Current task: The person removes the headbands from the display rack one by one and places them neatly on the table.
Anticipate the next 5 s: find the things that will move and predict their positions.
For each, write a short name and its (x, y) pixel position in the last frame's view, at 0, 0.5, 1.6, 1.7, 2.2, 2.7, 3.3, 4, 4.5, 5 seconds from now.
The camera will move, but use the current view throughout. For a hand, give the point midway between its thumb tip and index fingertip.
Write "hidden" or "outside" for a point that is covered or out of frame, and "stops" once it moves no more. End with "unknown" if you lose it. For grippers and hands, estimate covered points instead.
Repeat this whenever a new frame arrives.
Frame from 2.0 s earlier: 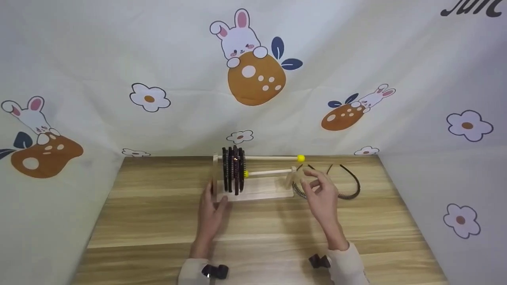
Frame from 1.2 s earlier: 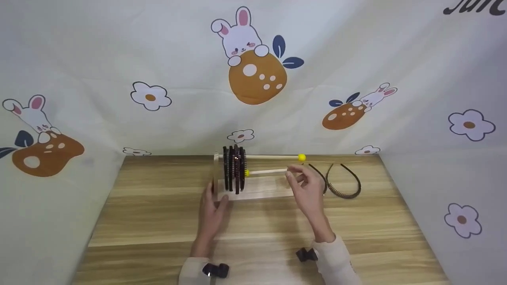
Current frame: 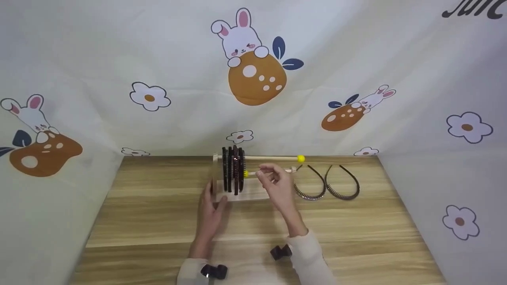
black toothed headband: (241, 167) (241, 167) (243, 166) (243, 166) (248, 164) (253, 162) (260, 155) (266, 152) (271, 150) (280, 148)
right hand: (254, 172) (244, 171) (239, 172) (240, 172) (246, 170) (253, 166) (261, 162) (267, 160) (273, 158) (280, 158)

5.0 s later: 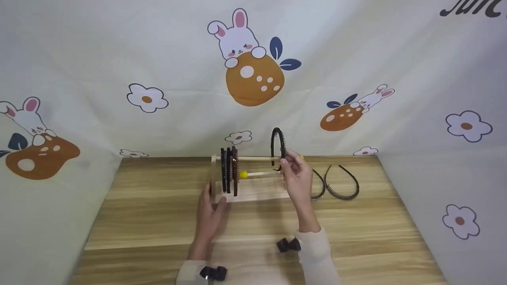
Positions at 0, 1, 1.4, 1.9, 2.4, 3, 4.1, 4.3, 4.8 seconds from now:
black toothed headband: (279, 148) (292, 147) (301, 147) (307, 147) (319, 152) (326, 159) (336, 174) (342, 175) (358, 176)
right hand: (279, 158) (293, 158) (300, 158) (305, 159) (313, 165) (326, 169) (335, 193) (340, 196) (357, 198)

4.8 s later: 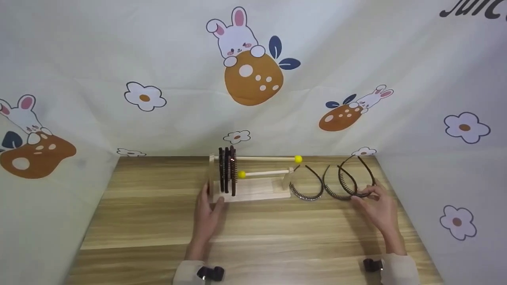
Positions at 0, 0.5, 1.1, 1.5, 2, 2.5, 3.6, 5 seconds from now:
black toothed headband: (356, 177) (371, 180) (379, 185) (376, 187) stops
right hand: (355, 199) (370, 200) (379, 203) (377, 205) (376, 205) (374, 203) (332, 186) (274, 181)

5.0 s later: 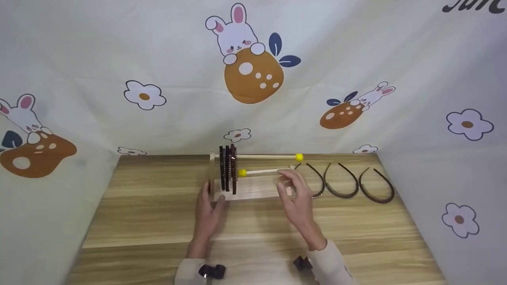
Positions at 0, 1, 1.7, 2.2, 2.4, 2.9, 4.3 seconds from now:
reddish-brown toothed headband: (234, 168) (234, 168) (234, 168) (234, 166) (236, 165) (240, 162) (266, 152)
right hand: (274, 179) (246, 174) (235, 172) (231, 173) (233, 172) (238, 170) (266, 160)

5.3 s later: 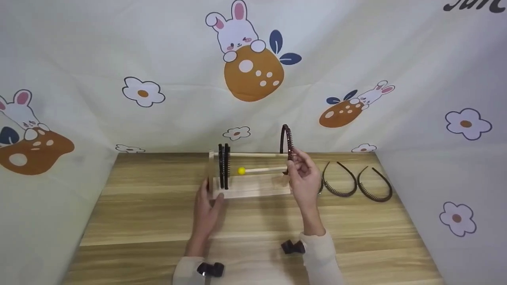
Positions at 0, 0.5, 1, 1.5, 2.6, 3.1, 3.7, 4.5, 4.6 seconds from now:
reddish-brown toothed headband: (288, 148) (298, 149) (306, 150) (312, 154) (320, 173) (318, 184) (313, 204) (311, 219) (311, 220)
right hand: (287, 158) (302, 157) (309, 158) (315, 165) (326, 189) (326, 206) (324, 228) (322, 242) (322, 242)

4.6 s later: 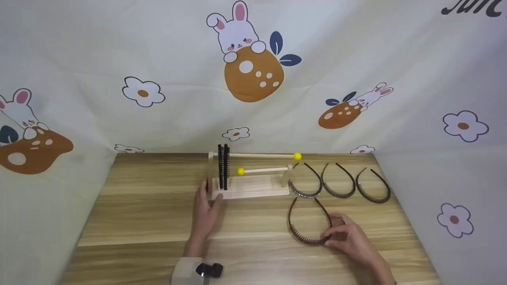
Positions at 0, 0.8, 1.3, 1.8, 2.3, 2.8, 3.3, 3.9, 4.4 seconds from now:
right hand: (320, 243) (320, 245) (320, 243) (318, 238) (319, 215) (309, 202) (299, 193) (282, 186) (267, 186)

